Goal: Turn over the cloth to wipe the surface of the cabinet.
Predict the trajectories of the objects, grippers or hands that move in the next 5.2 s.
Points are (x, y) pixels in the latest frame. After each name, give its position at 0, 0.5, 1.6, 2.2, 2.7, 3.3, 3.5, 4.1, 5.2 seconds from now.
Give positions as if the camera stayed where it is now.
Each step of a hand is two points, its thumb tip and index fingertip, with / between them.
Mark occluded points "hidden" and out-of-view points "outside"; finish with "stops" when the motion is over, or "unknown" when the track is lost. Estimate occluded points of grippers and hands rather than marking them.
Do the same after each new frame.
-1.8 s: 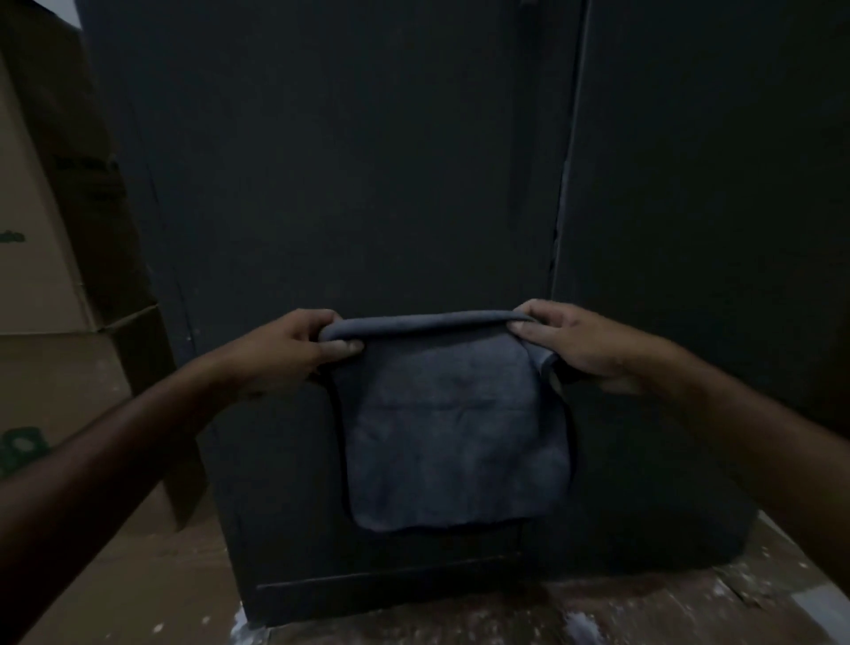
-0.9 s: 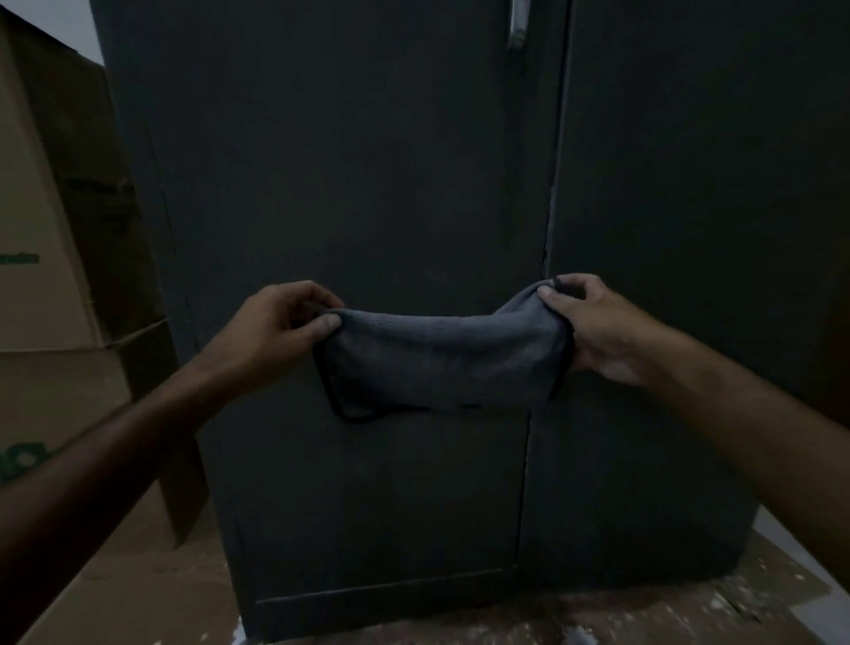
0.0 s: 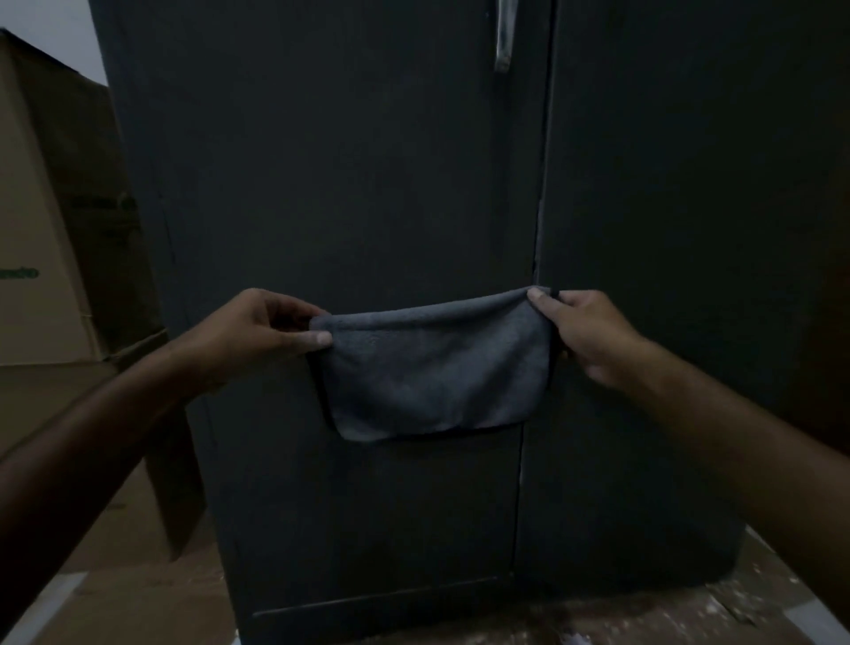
grey and green microfiber cloth: (436, 368) (442, 422) (577, 209) (483, 149) (408, 117) (224, 193) (254, 393) (418, 155) outside
left hand: (323, 342)/(332, 329) (419, 334)/(431, 350) (334, 328)/(331, 309) (269, 394)/(271, 350) (259, 391)/(249, 353) (162, 373)/(147, 351) (144, 355)/(133, 331) (233, 268)/(221, 228) (171, 138)/(162, 115)
right hand: (530, 291)/(520, 310) (423, 316)/(420, 355) (542, 203)/(567, 213) (416, 181)/(443, 131) (341, 155)/(356, 101) (183, 259)/(163, 216) (266, 426)/(244, 418) (386, 202)/(377, 163) outside

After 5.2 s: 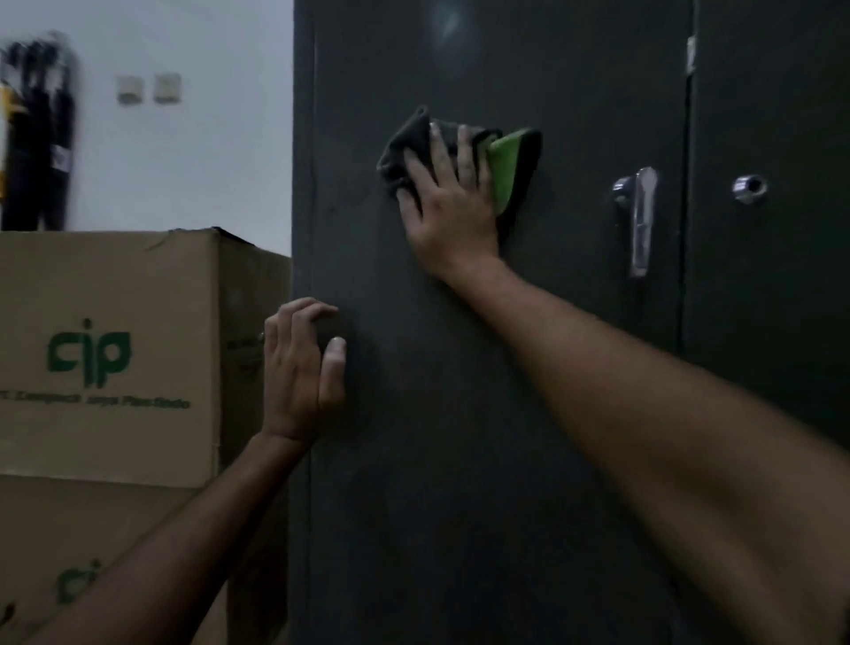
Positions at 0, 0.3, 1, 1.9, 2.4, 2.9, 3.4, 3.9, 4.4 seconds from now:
grey and green microfiber cloth: (456, 162) (354, 504) (490, 493) (567, 58) (604, 66) (558, 41) outside outside outside
left hand: (335, 336)/(329, 313) (287, 334)/(296, 322) (370, 388)/(365, 344) (405, 214)/(390, 196) (456, 94)/(453, 82) (465, 17)/(467, 2) outside outside outside
right hand: (397, 195)/(403, 158) (376, 556)/(344, 540) (483, 531)/(459, 504) (505, 93)/(521, 49) (584, 110)/(565, 76) (577, 53)/(538, 51) outside outside outside

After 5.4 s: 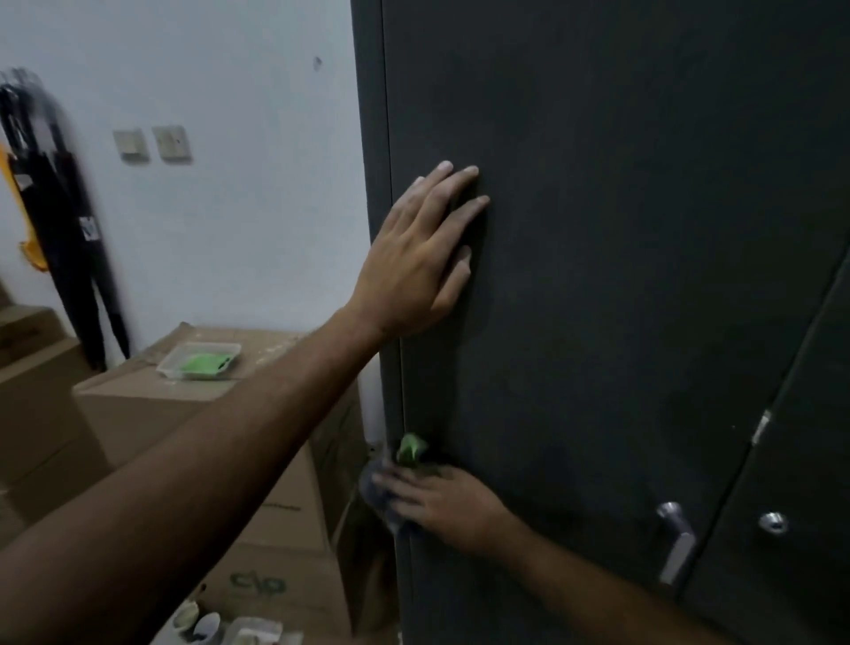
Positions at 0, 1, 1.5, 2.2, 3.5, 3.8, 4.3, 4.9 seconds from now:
grey and green microfiber cloth: (394, 479) (525, 212) (467, 58) outside outside outside outside outside
left hand: (465, 250)/(474, 196) (465, 139)/(473, 88) outside (467, 73)/outside outside outside outside outside
right hand: (420, 515)/(399, 508) (534, 258)/(502, 227) (487, 119)/(435, 73) outside (601, 20)/outside outside outside outside

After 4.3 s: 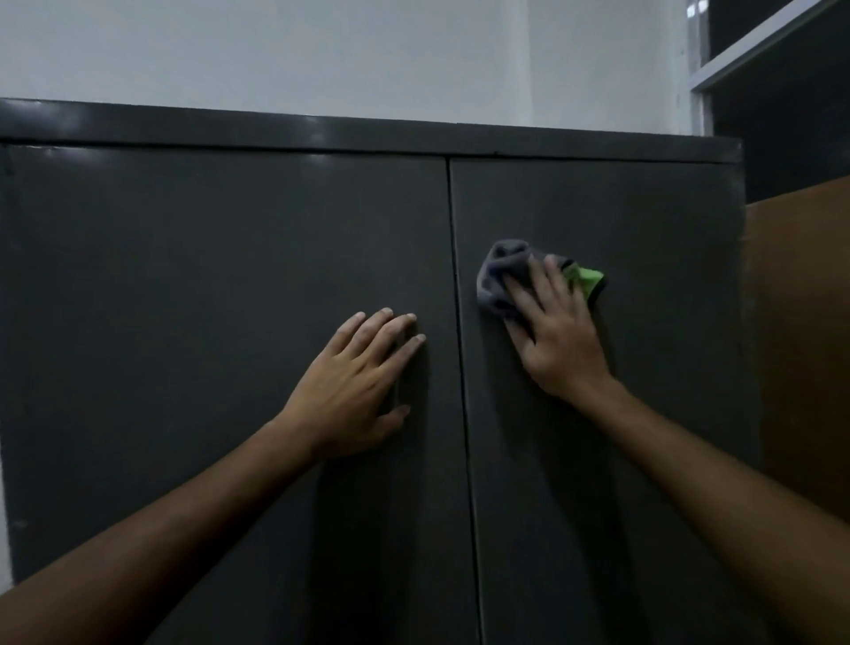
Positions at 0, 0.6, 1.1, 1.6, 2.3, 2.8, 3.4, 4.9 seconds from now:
grey and green microfiber cloth: (531, 279) (544, 184) (676, 243) (566, 450) (687, 342) (712, 312) (468, 248) (368, 472)
left hand: (408, 408)/(415, 333) (414, 407)/(408, 324) (422, 406)/(413, 318) (416, 423)/(412, 319) (406, 427)/(419, 327) (480, 402)/(455, 320) (479, 385)/(441, 327) (301, 443)/(299, 389)
right hand: (506, 316)/(505, 273) (496, 211)/(503, 169) (631, 256)/(642, 227) (581, 482)/(554, 459) (685, 381)/(663, 350) (705, 348)/(679, 318) (485, 291)/(454, 272) (406, 519)/(376, 508)

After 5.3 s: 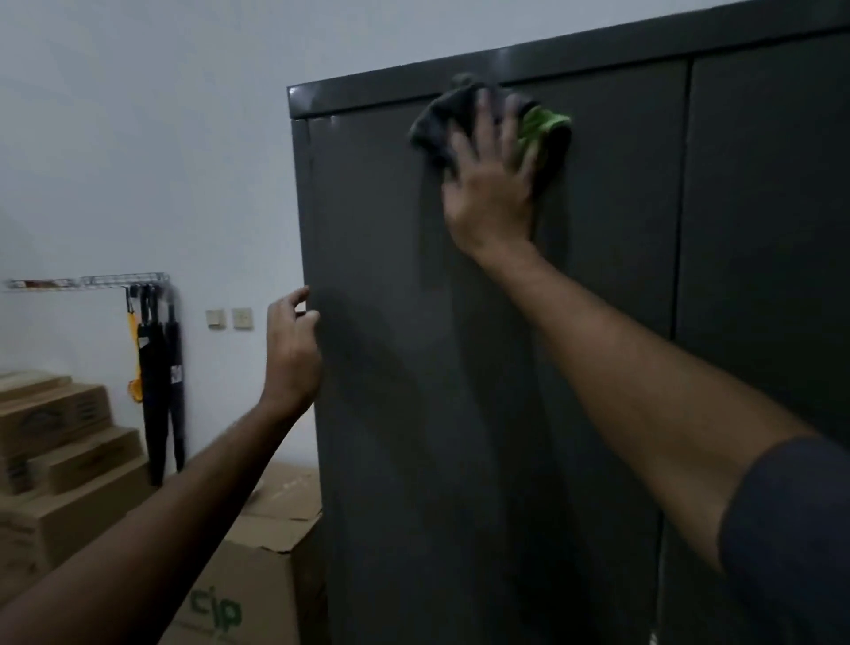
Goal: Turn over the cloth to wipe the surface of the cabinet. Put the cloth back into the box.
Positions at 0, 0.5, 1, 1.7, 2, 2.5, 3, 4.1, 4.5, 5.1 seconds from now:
grey and green microfiber cloth: (487, 130) (334, 487) (302, 457) (243, 506) (225, 501) (213, 476) (212, 459) (211, 417) (205, 412) (218, 433)
left hand: (311, 312)/(314, 294) (254, 333)/(288, 319) (286, 455)/(295, 435) (245, 465)/(247, 482) (209, 460)/(209, 465) (194, 440)/(203, 454) (185, 425)/(191, 444) (192, 398)/(194, 400) (207, 395)/(209, 395) (220, 422)/(223, 425)
right hand: (447, 185)/(448, 141) (349, 527)/(338, 514) (319, 426)/(306, 432) (268, 463)/(254, 470) (257, 463)/(244, 469) (248, 457)/(261, 456) (263, 433)/(258, 457) (253, 412)/(247, 411) (227, 397)/(219, 394) (227, 405)/(230, 412)

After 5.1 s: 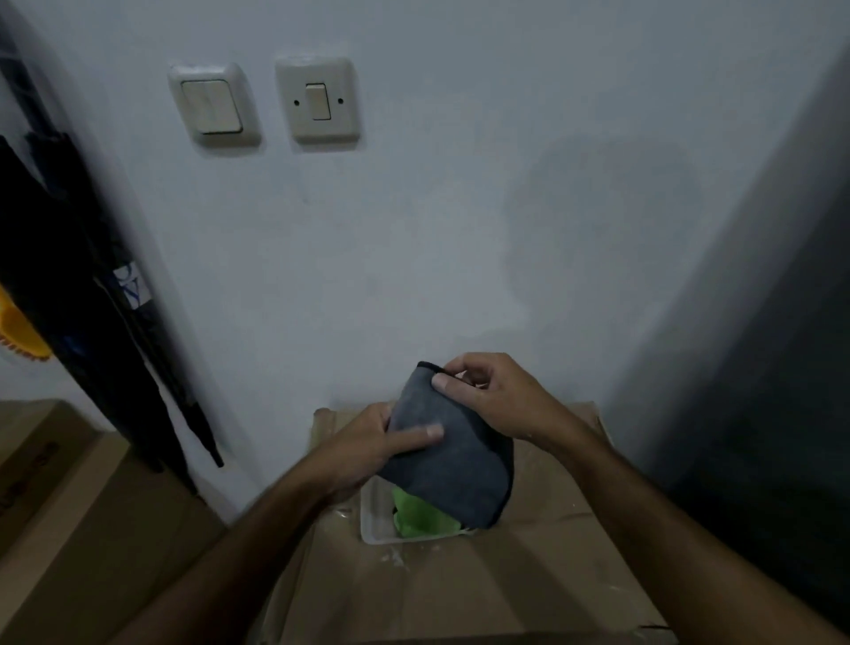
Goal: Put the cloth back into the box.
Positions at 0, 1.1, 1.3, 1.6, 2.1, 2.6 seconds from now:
grey and green microfiber cloth: (452, 450) (412, 481) (417, 484) (416, 493) (413, 503) (416, 509)
left hand: (431, 417)/(442, 423) (399, 533)/(370, 445) (401, 510)/(383, 487) (399, 522)/(384, 475) (408, 510)/(392, 491) (409, 507)/(405, 472)
right hand: (432, 373)/(434, 383) (437, 491)/(458, 482) (434, 496)/(450, 477) (437, 508)/(441, 452) (417, 517)/(436, 469) (417, 525)/(421, 481)

